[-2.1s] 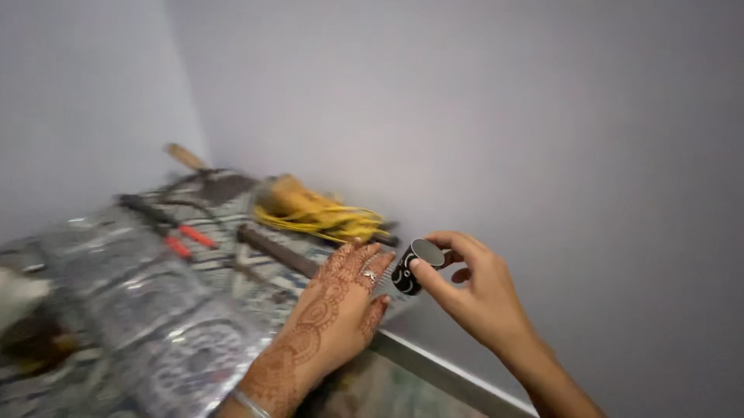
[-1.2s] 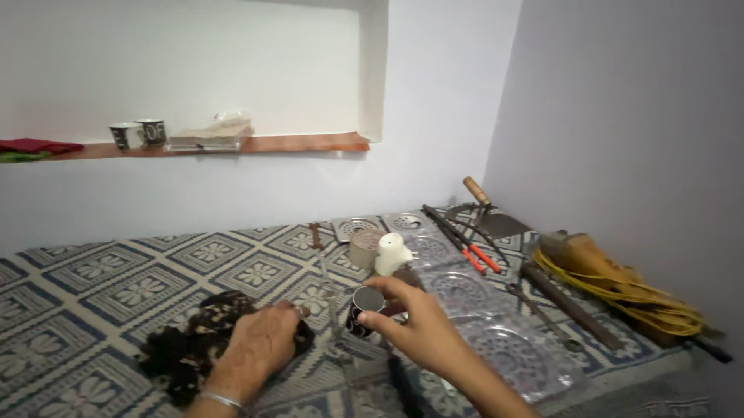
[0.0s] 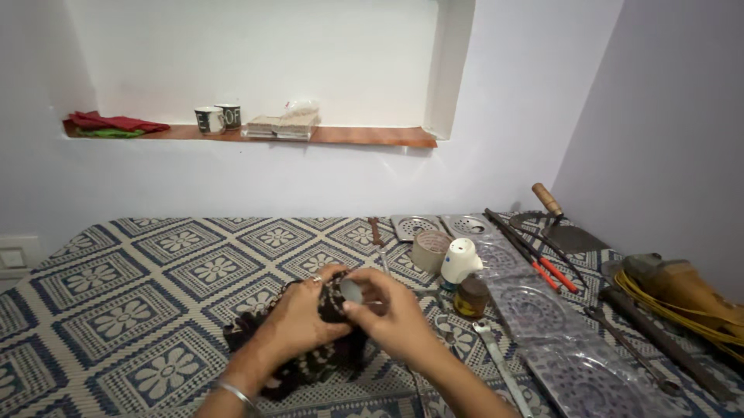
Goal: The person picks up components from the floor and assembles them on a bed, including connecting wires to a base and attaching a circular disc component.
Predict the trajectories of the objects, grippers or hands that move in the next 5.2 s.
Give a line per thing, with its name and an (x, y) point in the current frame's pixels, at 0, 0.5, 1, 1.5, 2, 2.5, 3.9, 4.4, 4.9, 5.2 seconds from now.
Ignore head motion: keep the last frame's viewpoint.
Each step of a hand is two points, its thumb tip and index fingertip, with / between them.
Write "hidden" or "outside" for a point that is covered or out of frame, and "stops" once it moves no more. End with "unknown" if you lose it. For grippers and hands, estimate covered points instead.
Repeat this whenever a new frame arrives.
black patterned cylinder: (349, 293) (328, 275) (381, 230) (371, 224) (364, 218) (359, 217) stops
black patterned cloth: (296, 343) (274, 327) (198, 305) stops
left hand: (351, 328)/(349, 282) (321, 313)/(322, 294) (290, 255)/(296, 234) (323, 262)/(312, 252) (321, 260)/(310, 253) (322, 258)/(310, 251) (562, 280)/(544, 241) outside outside outside
right hand: (347, 307)/(349, 280) (337, 295)/(325, 256) (386, 237)/(384, 211) (377, 225)/(377, 211) (369, 219)/(373, 205) (362, 218)/(366, 205) (686, 386)/(699, 328) outside outside outside

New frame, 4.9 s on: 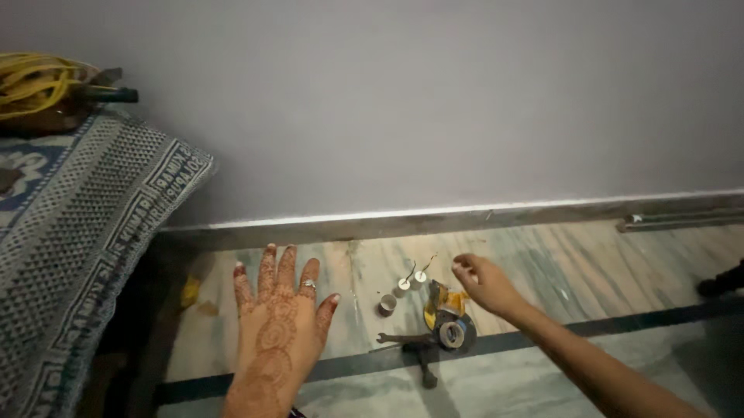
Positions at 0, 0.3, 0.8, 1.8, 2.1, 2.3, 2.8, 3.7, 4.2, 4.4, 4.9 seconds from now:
black patterned cylinder: (386, 305) (386, 305) (394, 286) (340, 228) (208, 152) outside hidden hidden hidden hidden hidden
left hand: (334, 298)/(314, 259) (353, 297)/(335, 256) (337, 288)/(316, 247) (299, 252)/(284, 206) (215, 190)/(188, 137) (15, 164)/outside unknown
right hand: (455, 268)/(456, 260) (412, 301)/(413, 292) (391, 295)/(404, 273) (350, 246)/(362, 216) (274, 184)/(278, 141) (117, 164)/(107, 93) unknown

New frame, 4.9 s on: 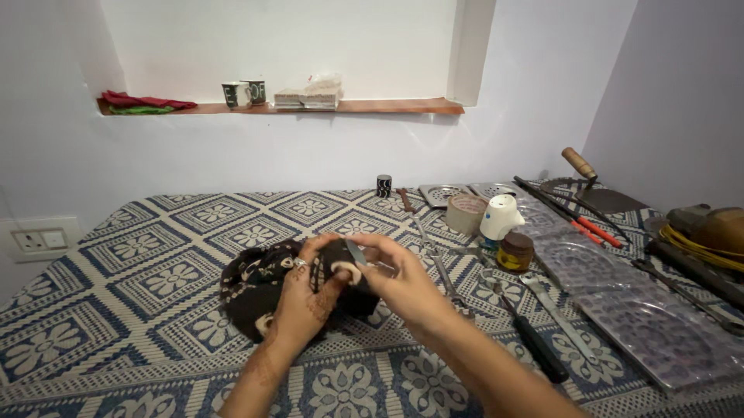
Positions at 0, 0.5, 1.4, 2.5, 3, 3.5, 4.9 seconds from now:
black patterned cylinder: (356, 254) (325, 266) (406, 207) (393, 193) (388, 192) stops
black patterned cloth: (285, 288) (294, 292) (272, 270) stops
left hand: (348, 271)/(339, 238) (304, 233)/(323, 240) (351, 230)/(340, 202) (349, 238)/(340, 235) (350, 238)/(339, 231) (350, 238)/(340, 234) outside
right hand: (357, 272)/(348, 245) (338, 281)/(317, 249) (415, 228)/(410, 193) (400, 198)/(407, 186) (395, 197)/(402, 188) (401, 192)/(410, 185) outside

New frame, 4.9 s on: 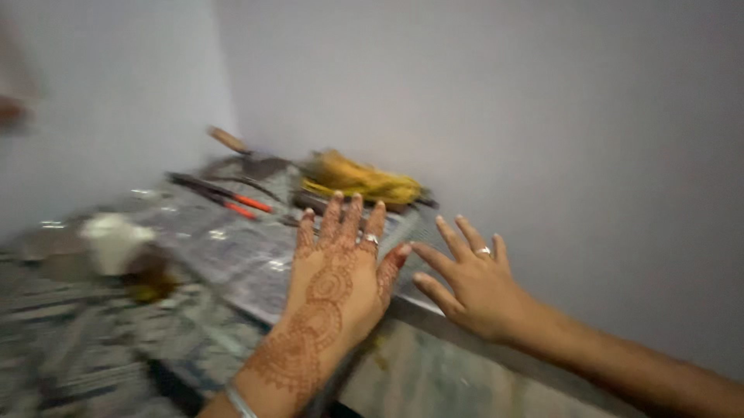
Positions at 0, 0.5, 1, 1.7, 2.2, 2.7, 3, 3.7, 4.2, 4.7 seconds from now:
white capacitor with wires: hidden outside outside outside outside (521, 327) (460, 292) (46, 383) outside outside
left hand: (402, 249)/(378, 203) (517, 393)/(503, 334) outside/(529, 379) (529, 410)/(519, 375) (515, 406)/(506, 372) (493, 358)/(487, 314) (458, 313)/(447, 264) outside outside outside
right hand: (421, 283)/(415, 244) (587, 383)/(585, 354) outside outside outside (528, 317)/(525, 318) (467, 266)/(463, 273) (48, 331)/(49, 332) outside outside

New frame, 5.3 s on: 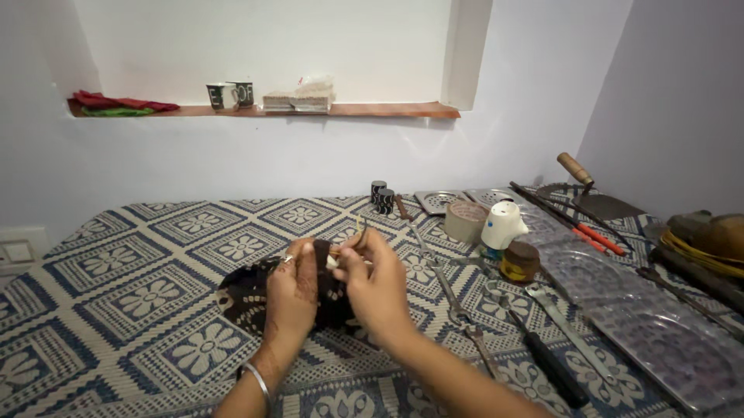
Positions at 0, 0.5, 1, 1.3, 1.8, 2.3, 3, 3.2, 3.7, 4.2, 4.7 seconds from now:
white capacitor with wires: (332, 262) (325, 256) (373, 251) (405, 226) (399, 212) (394, 208) (393, 214) (389, 205) stops
black patterned cloth: (273, 293) (296, 292) (280, 274) (279, 262) stops
left hand: (308, 248)/(319, 247) (291, 223)/(311, 253) (323, 207)/(318, 219) (359, 233)/(347, 228) (355, 248)/(349, 255) (356, 249)/(350, 254) (354, 249)/(351, 252) (357, 247)/(351, 253) (403, 244)/(397, 221) (695, 299)/(683, 249) outside
right hand: (347, 251)/(342, 252) (345, 264)/(343, 256) (390, 232)/(388, 235) (416, 203)/(418, 206) (407, 193)/(412, 196) (400, 189)/(402, 193) (400, 197)/(405, 196) (404, 207)/(405, 207) (508, 254)/(484, 228) outside outside

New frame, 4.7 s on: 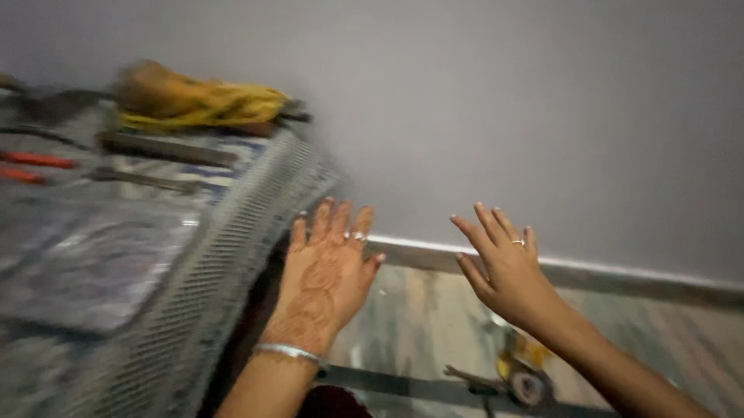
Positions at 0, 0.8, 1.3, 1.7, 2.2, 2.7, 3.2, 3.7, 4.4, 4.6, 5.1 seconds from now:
white capacitor with wires: (498, 322) (498, 322) (389, 264) (457, 308) (441, 207) hidden hidden hidden hidden hidden hidden
left hand: (379, 255)/(367, 206) (249, 280)/(231, 227) (256, 286)/(253, 242) (324, 305)/(328, 263) (381, 252)/(369, 211) (257, 145)/(212, 58) outside unknown
right hand: (460, 259)/(453, 220) (383, 231)/(383, 228) (424, 252)/(425, 258) (487, 297)/(489, 305) (428, 228)/(428, 236) (293, 76)/(301, 102) outside unknown

